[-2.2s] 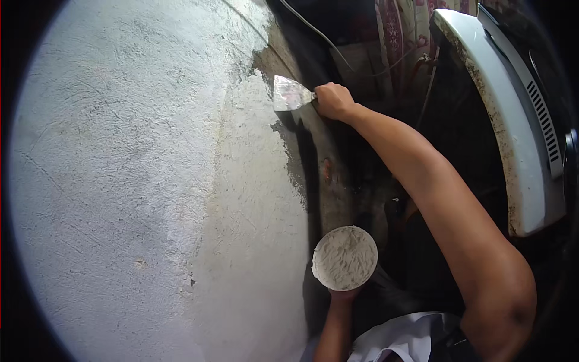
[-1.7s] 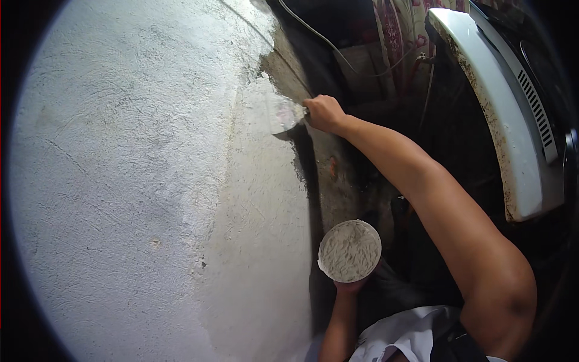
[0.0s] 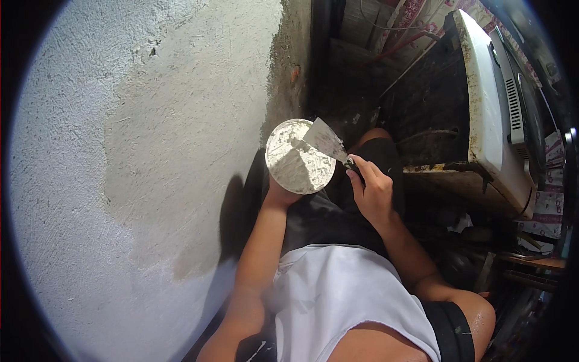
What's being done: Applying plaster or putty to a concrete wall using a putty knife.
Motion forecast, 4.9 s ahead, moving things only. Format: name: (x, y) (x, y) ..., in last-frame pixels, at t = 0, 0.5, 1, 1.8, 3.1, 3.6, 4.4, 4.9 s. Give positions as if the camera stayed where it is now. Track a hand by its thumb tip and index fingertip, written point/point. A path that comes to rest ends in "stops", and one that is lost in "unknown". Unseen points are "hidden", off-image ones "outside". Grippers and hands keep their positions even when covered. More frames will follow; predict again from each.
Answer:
metal putty knife with dark handle: (329, 145) (328, 147) (322, 154) (322, 169) (288, 35) (292, 34) (304, 24) (285, 35)
round tub of white putty: (300, 157) (309, 156) (306, 158) (301, 157) (289, 160) (295, 145) (295, 151) (298, 139)
left hand: (279, 155)/(301, 143) (275, 149)/(307, 140) (279, 148)/(309, 141) (287, 149)/(309, 140) (264, 149)/(295, 139) (275, 130)/(294, 121) (279, 132)/(294, 126) (278, 121)/(296, 111)
right hand: (351, 172)/(353, 157) (349, 174)/(350, 158) (345, 177)/(346, 165) (348, 185)/(343, 183) (315, 48)/(313, 31) (308, 50)/(308, 35) (323, 43)/(323, 25) (299, 54)/(298, 35)

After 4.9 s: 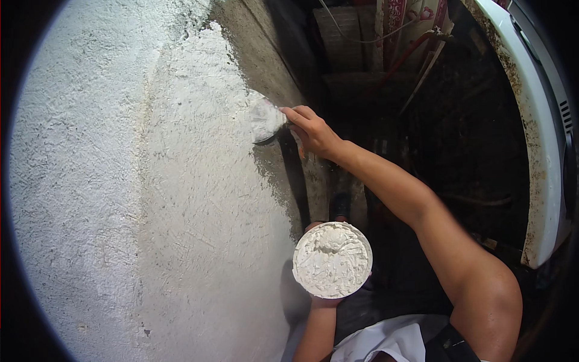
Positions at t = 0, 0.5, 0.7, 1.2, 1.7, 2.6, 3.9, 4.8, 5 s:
metal putty knife with dark handle: (269, 117) (272, 122) (286, 123) (283, 128) (286, 113) (269, 106) (268, 70) (252, 94) (288, 86)
left hand: (305, 247)/(320, 224) (311, 253)/(326, 232) (313, 256)/(323, 226) (311, 252)/(327, 232) (312, 252)/(330, 232) (311, 252)/(332, 234) (306, 255)/(330, 235) stops
right hand: (296, 130)/(284, 111) (302, 131)/(287, 113) (317, 129)/(305, 112) (317, 132)/(301, 113) (317, 121)/(305, 103) (301, 118)/(287, 98) (301, 81)/(288, 62) (291, 102)/(275, 81) (321, 96)/(308, 79)

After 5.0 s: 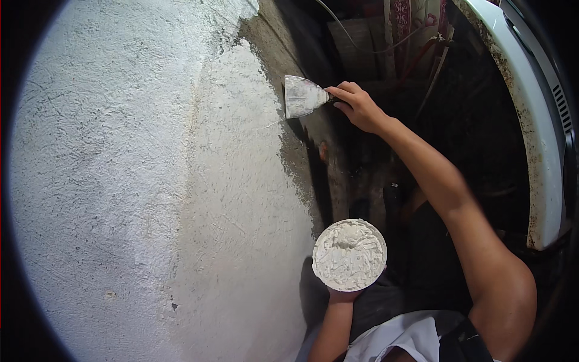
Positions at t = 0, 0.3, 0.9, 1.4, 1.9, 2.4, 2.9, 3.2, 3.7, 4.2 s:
metal putty knife with dark handle: (307, 96) (247, 115) (246, 71) (343, 109) (379, 247) (381, 254) (398, 264) (383, 255) (391, 268) (377, 263)
left hand: (322, 253)/(350, 233) (320, 256)/(349, 236) (318, 257)/(347, 235) (317, 256)/(346, 234) (323, 253)/(344, 231) stops
right hand: (337, 105)/(325, 89) (296, 117)/(276, 96) (292, 80)/(277, 59) (371, 132)/(363, 116) (410, 262)/(404, 249) (412, 265)/(405, 256) (432, 274)/(421, 265) (417, 266)/(407, 257) (426, 276)/(415, 270) (410, 273)/(401, 265)

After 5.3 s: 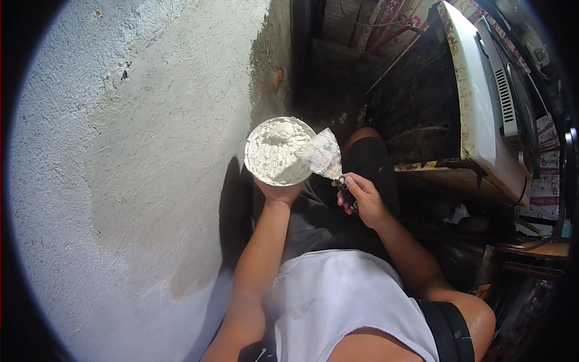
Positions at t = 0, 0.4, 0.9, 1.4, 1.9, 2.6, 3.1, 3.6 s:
metal putty knife with dark handle: (326, 158) (317, 167) (330, 181) (312, 169) (326, 181) (317, 164) (311, 168) (319, 176)
left hand: (257, 153)/(278, 133) (243, 160)/(275, 133) (238, 166)/(274, 133) (240, 165)/(273, 135) (238, 167)/(270, 137) (252, 152)/(282, 130) (245, 160)/(282, 131) (242, 167)/(276, 135)
right hand: (349, 177)/(335, 184) (337, 185)/(339, 187) (354, 196)/(356, 199) (336, 182)/(339, 186) (352, 194)/(355, 197) (339, 182)/(330, 192) (333, 180)/(341, 185) (341, 188)/(348, 194)

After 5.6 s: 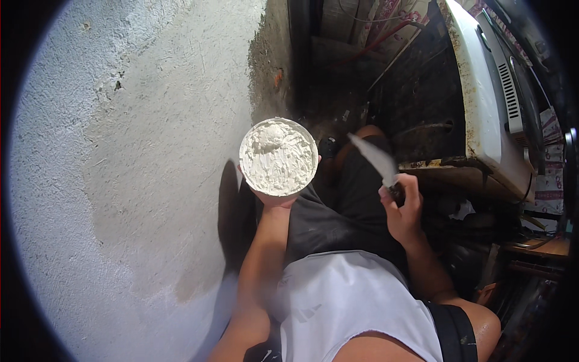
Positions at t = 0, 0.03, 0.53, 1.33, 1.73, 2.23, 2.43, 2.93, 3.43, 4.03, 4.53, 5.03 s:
metal putty knife with dark handle: (379, 162) (368, 167) (357, 169) (367, 155) (356, 162) (350, 166) (349, 168) (345, 170) (339, 173) (331, 168) (334, 117) (280, 89)
round tub of white putty: (279, 157) (280, 156) (294, 159) (298, 160) (299, 161) (297, 160) (296, 158) (291, 156) (290, 156) (294, 155) (280, 169) (272, 199)
left hand: (238, 163)/(272, 129) (238, 163)/(272, 129) (245, 159)/(284, 135) (245, 163)/(289, 134) (247, 161)/(293, 135) (247, 161)/(290, 134) (246, 162)/(287, 134) (246, 169)/(279, 136) (248, 177)/(279, 138) (257, 176)/(286, 137) (233, 181)/(276, 147) (242, 193)/(276, 180)
right hand: (388, 188)/(397, 175) (385, 191)/(393, 179) (384, 189)/(386, 172) (393, 178)/(391, 158) (386, 181)/(380, 162) (383, 183)/(376, 165) (381, 185)/(374, 167) (377, 189)/(371, 169) (371, 195)/(366, 173) (361, 192)/(361, 168) (348, 161)/(350, 144) (295, 103)/(297, 93)

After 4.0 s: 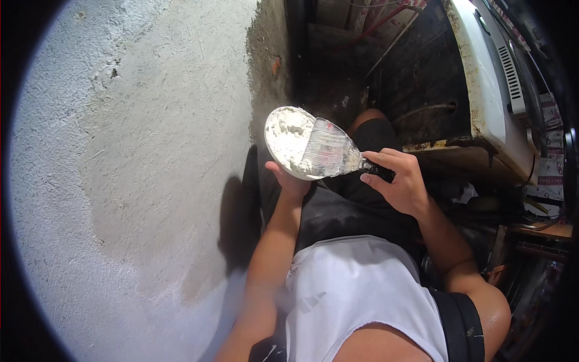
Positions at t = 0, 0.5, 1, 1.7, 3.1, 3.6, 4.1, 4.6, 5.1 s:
metal putty knife with dark handle: (335, 153) (336, 103) (279, 78) (245, 74) (246, 62) (243, 60) (267, 57) (278, 46) (242, 83)
round tub of white putty: (297, 143) (284, 158) (276, 189) hidden hidden (266, 202) (267, 202) (264, 202) (268, 197)
left hand: (260, 165)/(288, 126) (236, 172)/(279, 136) (246, 184)/(279, 169) unknown
right hand: (367, 177)/(365, 152) (352, 145)/(353, 129) (295, 92)/(297, 82) (260, 79)/(263, 70) (269, 71)/(272, 62) (269, 69)/(272, 58) (284, 72)/(283, 68) (288, 68)/(287, 74) (269, 82)/(270, 72)

